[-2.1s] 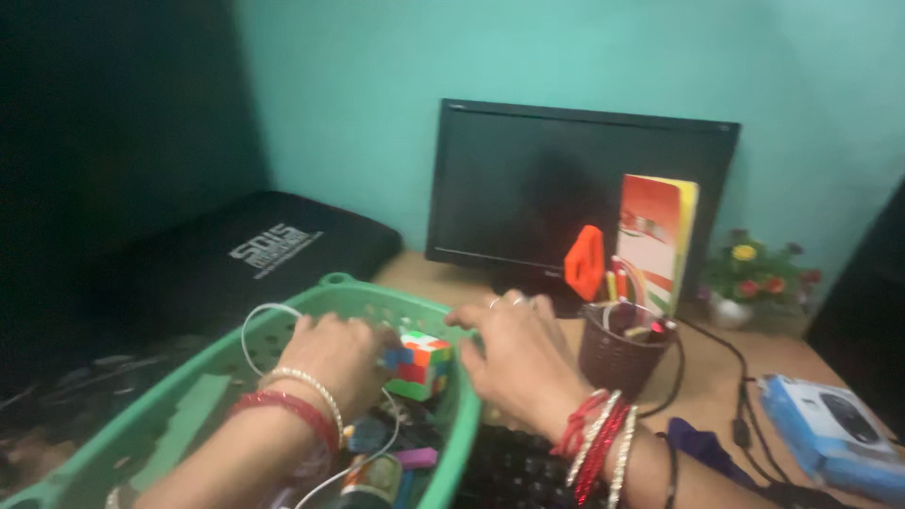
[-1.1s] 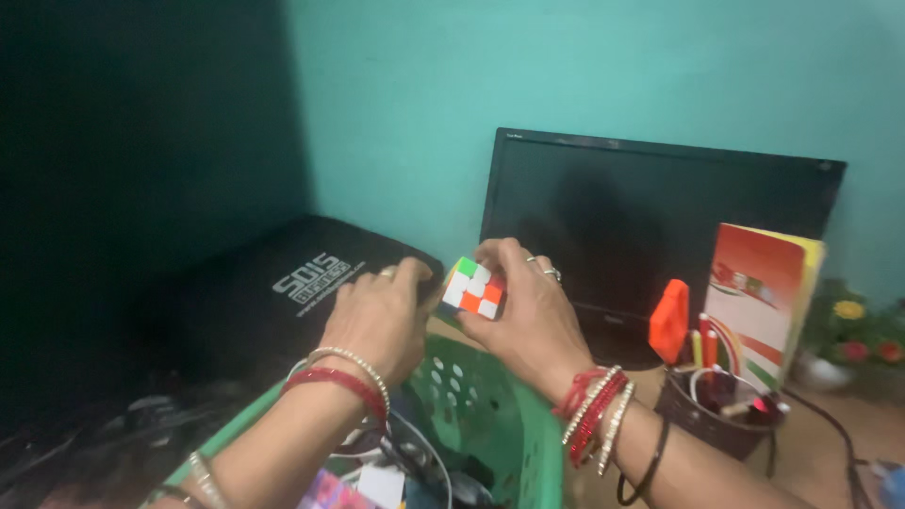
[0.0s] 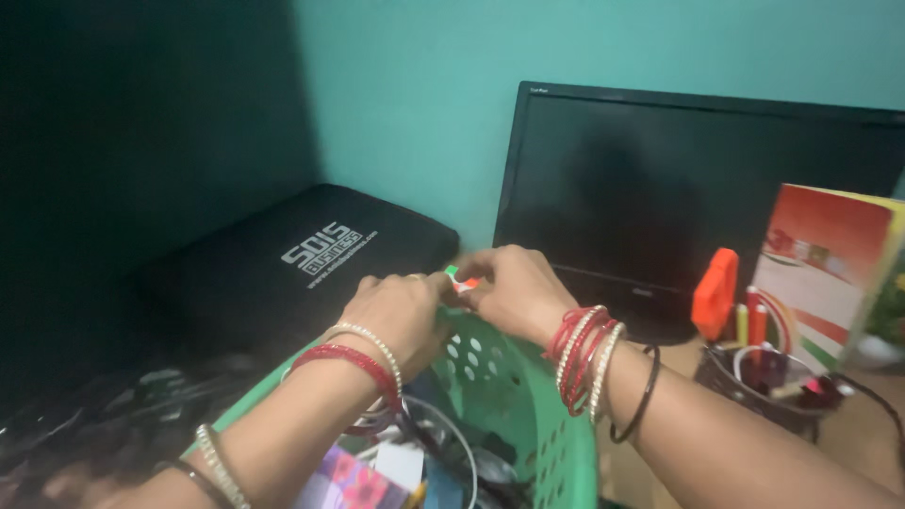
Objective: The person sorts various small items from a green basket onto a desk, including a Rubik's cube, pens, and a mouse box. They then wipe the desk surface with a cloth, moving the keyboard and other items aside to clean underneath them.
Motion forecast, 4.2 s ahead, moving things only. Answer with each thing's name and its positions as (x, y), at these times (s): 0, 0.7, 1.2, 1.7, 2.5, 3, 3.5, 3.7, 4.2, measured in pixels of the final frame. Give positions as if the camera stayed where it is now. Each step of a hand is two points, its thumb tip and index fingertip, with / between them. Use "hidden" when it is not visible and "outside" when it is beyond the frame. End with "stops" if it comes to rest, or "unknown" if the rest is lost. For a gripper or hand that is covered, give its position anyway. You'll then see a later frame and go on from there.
small pink plastic cutter: outside outside outside outside (598, 364) outside outside (897, 383) hidden
small dark jar with orange label: outside outside outside hidden hidden (502, 405) stops
left hand: (446, 330)/(446, 298) (434, 494)/(455, 494) (385, 458)/(385, 438) (384, 469)/(387, 446) (555, 396)/(547, 343) (815, 403)/(809, 353) (824, 377)/(813, 359) (813, 373)/(805, 360) (792, 366)/(792, 347)
right hand: (466, 292)/(458, 274) (473, 438)/(454, 421) outside/(426, 499) (481, 451)/(470, 442) (587, 347)/(594, 316) (894, 320)/outside (904, 333)/(891, 309) (891, 360)/(871, 345) (869, 367)/(845, 346)

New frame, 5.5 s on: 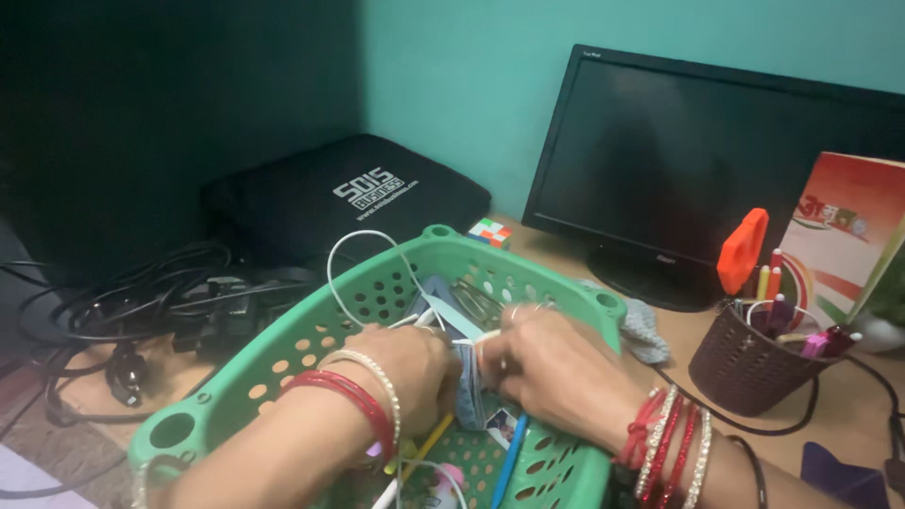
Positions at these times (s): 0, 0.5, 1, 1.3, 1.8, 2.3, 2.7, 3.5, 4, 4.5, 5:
yellow sketch pen: (428, 444) (459, 421) (463, 393) (471, 372) (479, 270) (452, 268) (454, 262) (556, 264) (746, 225) outside outside
blue sketch pen: (511, 460) (511, 460) (511, 460) (511, 460) (511, 460) (511, 460) (505, 478) (590, 298) (749, 248) outside outside
clear packet with light blue label: (468, 379) (468, 379) (468, 379) (468, 379) (480, 292) (483, 320) stops
left hand: (427, 407)/(437, 399) (446, 442)/(442, 364) (458, 420)/(428, 386) (463, 394)/(433, 372) (463, 281)/(455, 255) (439, 269)/(425, 263) (444, 280)/(436, 258) (562, 239)/(566, 241) (723, 226)/(714, 213) (896, 206)/outside outside
right hand: (509, 384)/(495, 374) (541, 409)/(514, 399) (536, 373)/(539, 372) (532, 392)/(539, 371) (513, 321)/(536, 322) (531, 418)/(512, 416) (527, 435)/(514, 416) (587, 304)/(583, 255) (750, 222)/(753, 203) outside outside

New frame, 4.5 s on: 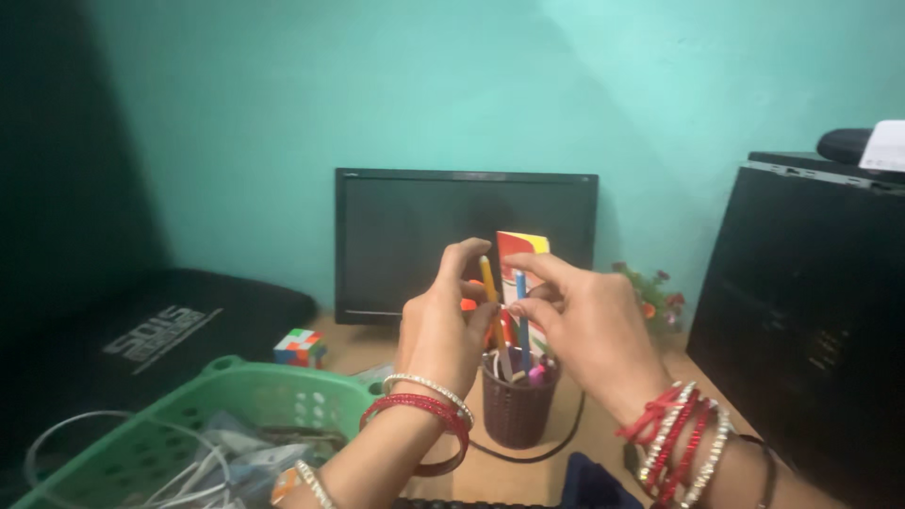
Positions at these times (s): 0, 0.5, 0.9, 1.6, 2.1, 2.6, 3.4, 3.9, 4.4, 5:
yellow sketch pen: (495, 304) (544, 297) (544, 343) (509, 355) (481, 365) stops
blue sketch pen: (522, 322) (556, 325) (559, 352) (533, 359) (516, 363) stops
clear packet with light blue label: (262, 462) (262, 462) (262, 462) hidden hidden (260, 484) (276, 404) (274, 416) (281, 412) (238, 369)
left hand: (490, 303)/(481, 244) (537, 304)/(542, 259) (537, 324)/(545, 302) (485, 347)/(502, 331) (231, 482)/(247, 449) (227, 483)/(243, 462) (204, 492)/(239, 485) (236, 410)/(234, 414) (255, 430)/(258, 422) (216, 392)/(224, 383)
right hand: (513, 302)/(506, 253) (563, 302)/(552, 285) (561, 324)/(559, 317) (530, 321)/(530, 313) (288, 460)/(279, 439) (272, 484)/(283, 471) (277, 384)/(271, 389) (253, 390)/(262, 394) (260, 365)/(259, 390) (252, 418)/(240, 407)

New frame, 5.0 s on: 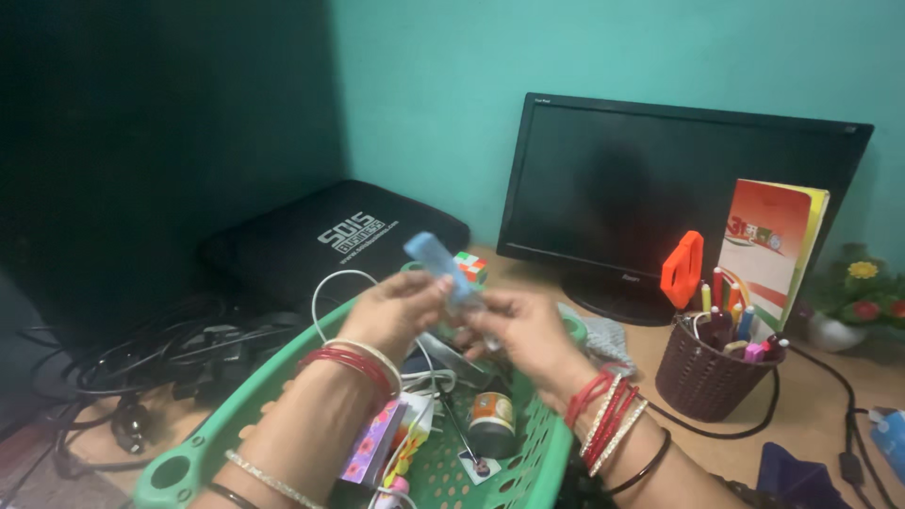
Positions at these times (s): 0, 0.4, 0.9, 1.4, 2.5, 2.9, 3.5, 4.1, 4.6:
clear packet with light blue label: (443, 270) (440, 268) (462, 272) (491, 277) (428, 319) (419, 309) (391, 286) (408, 320) (408, 315)
dark blue plastic stand: (447, 355) (447, 355) (447, 355) (447, 355) (447, 355) (447, 355) (447, 355) (433, 306) (427, 285)
white cable: (421, 379) (421, 379) (421, 379) (421, 379) (421, 379) (421, 379) (421, 379) (421, 379) (402, 295)
clear pouch of metal tools: (478, 361) (478, 361) (478, 361) hidden (468, 362) (475, 342) (448, 319) (431, 445) (431, 445)
left hand: (442, 285)/(440, 279) (442, 285)/(418, 276) (453, 301)/(448, 281) (461, 314)/(460, 290) (425, 329)/(411, 319) (422, 328)/(405, 317) (394, 311)/(379, 300) (399, 338)/(388, 321) (414, 337)/(405, 360)
right hand: (469, 314)/(455, 302) (463, 303)/(467, 332) (465, 311)/(456, 296) (476, 292)/(480, 271) (480, 354)/(486, 337) (488, 302)/(505, 302) (494, 307)/(482, 326) (426, 334)/(422, 314) (447, 305)/(459, 291)

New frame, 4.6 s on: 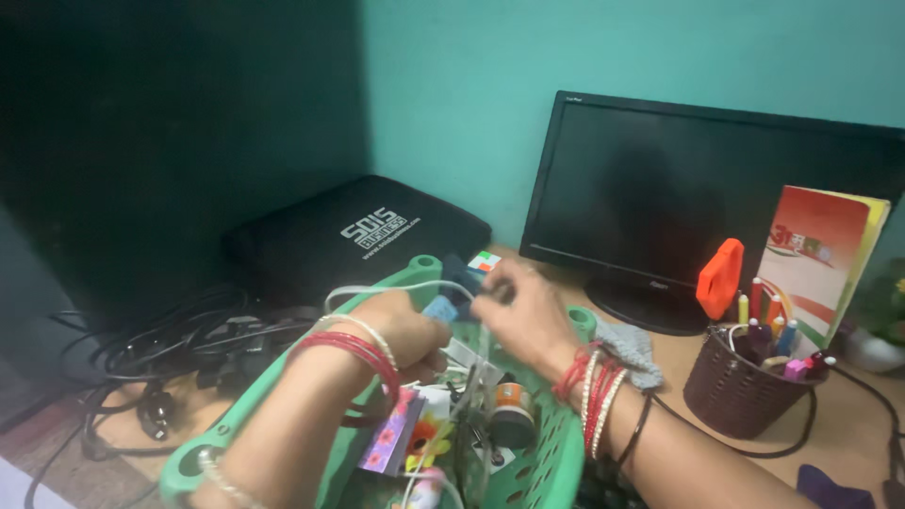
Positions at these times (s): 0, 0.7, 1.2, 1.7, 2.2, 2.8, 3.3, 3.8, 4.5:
clear packet with light blue label: (440, 310) (407, 281) (429, 296) (554, 273) (757, 273) (800, 319) (764, 327) (745, 332) (785, 340)
dark blue plastic stand: (461, 280) (433, 346) (451, 347) stops
white cable: (431, 290) (371, 344) stops
left hand: (446, 333)/(435, 356) (412, 296)/(412, 326) (435, 333)/(414, 309) (572, 316)/(554, 279) (792, 314)/(747, 276) (792, 346)/(796, 315) (763, 355)/(776, 317) (776, 356)/(764, 314) (423, 333)/(449, 301)
right hand: (478, 302)/(490, 287) (457, 329)/(473, 321) (449, 316)/(450, 296) (569, 296)/(564, 247) (807, 272)/(797, 233) (863, 314)/(843, 280) (822, 331)/(823, 313) (814, 316)/(791, 309) (511, 345)/(499, 308)

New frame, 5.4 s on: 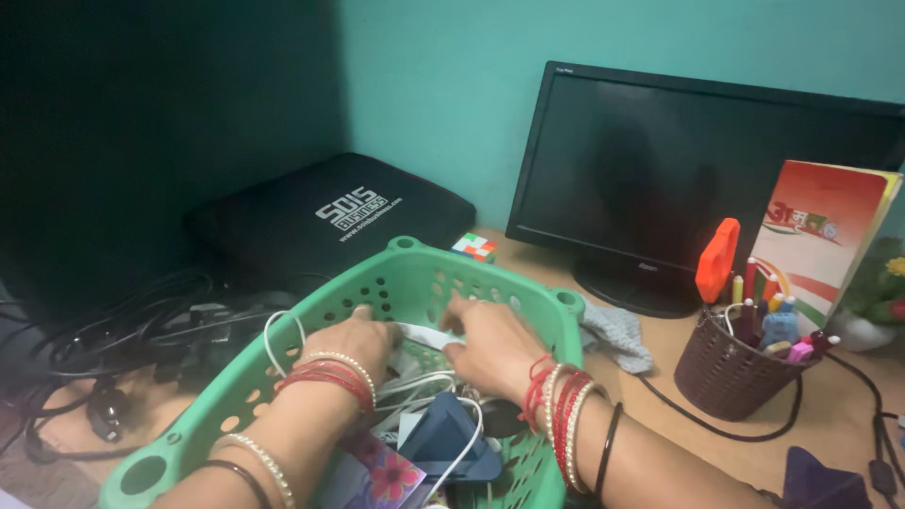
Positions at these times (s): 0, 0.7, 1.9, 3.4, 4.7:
purple floral box: (379, 476) (382, 504) (438, 315) (277, 409) (277, 409)
green plastic basket: (375, 396) (375, 396) (375, 396) (280, 436) outside
green plastic comb: hidden hidden (480, 256) (344, 291) (344, 291)
small clear square case: hidden (374, 284) (370, 259) hidden outside
left hand: (373, 367)/(389, 342) (384, 287)/(374, 273) (363, 259)/(356, 274) (66, 391)/(44, 351) outside
right hand: (449, 348)/(448, 325) outside/(320, 452) (479, 263)/(505, 218) (497, 345)/(481, 292) outside

